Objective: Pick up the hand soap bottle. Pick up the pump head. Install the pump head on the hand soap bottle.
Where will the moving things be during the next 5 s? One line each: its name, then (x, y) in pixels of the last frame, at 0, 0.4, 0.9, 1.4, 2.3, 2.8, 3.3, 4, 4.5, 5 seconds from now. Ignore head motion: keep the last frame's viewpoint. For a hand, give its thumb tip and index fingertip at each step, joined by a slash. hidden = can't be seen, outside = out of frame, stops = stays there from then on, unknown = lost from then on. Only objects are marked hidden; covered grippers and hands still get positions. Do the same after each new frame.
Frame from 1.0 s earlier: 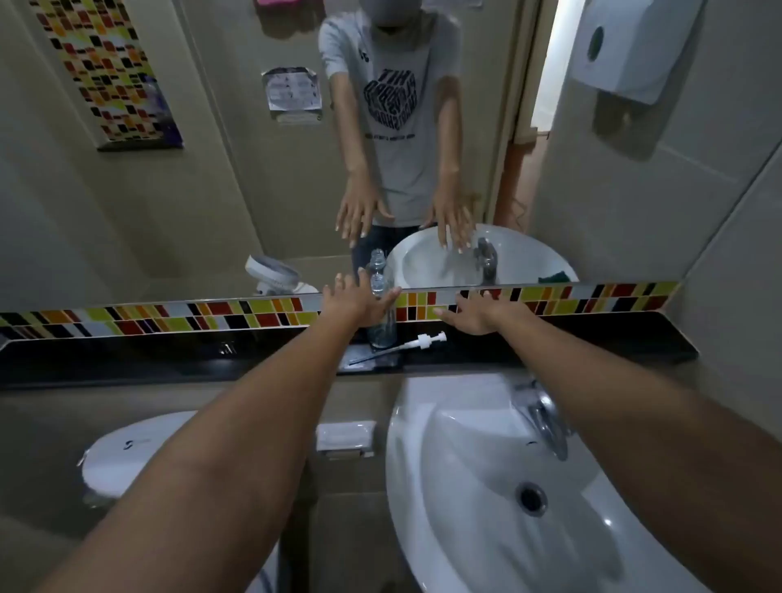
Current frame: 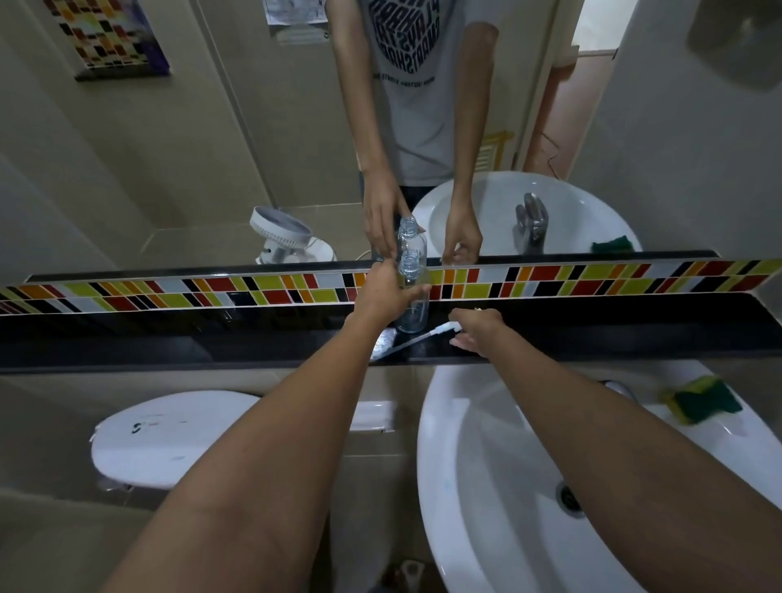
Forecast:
white pump head with tube: (445, 328) (480, 297) (520, 172) (451, 161) (422, 256) stops
left hand: (432, 289)/(408, 276) (434, 292)/(411, 275) (438, 300)/(419, 277) stops
right hand: (446, 317)/(459, 323) (472, 299)/(478, 302) (506, 182)/(516, 170) (443, 174)/(452, 158) (418, 274)/(427, 252) (413, 274)/(424, 249) (407, 280)/(416, 252) (419, 271)/(428, 253) (414, 277)/(419, 250) (413, 275)/(414, 251)

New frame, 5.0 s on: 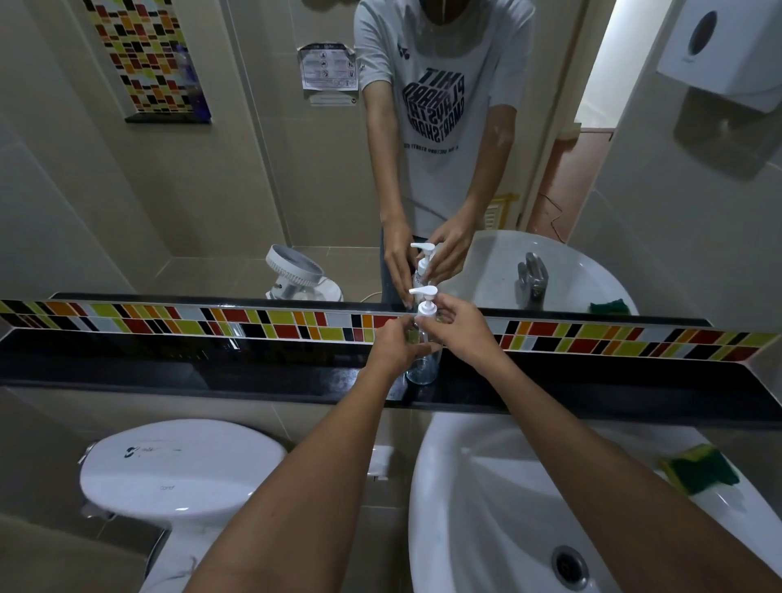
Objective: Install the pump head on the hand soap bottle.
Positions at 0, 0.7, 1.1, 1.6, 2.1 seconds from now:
right hand: (419, 321)/(421, 299) (416, 316)/(427, 302) (429, 289)/(429, 282) (429, 285)/(425, 285) (436, 282)/(427, 282)

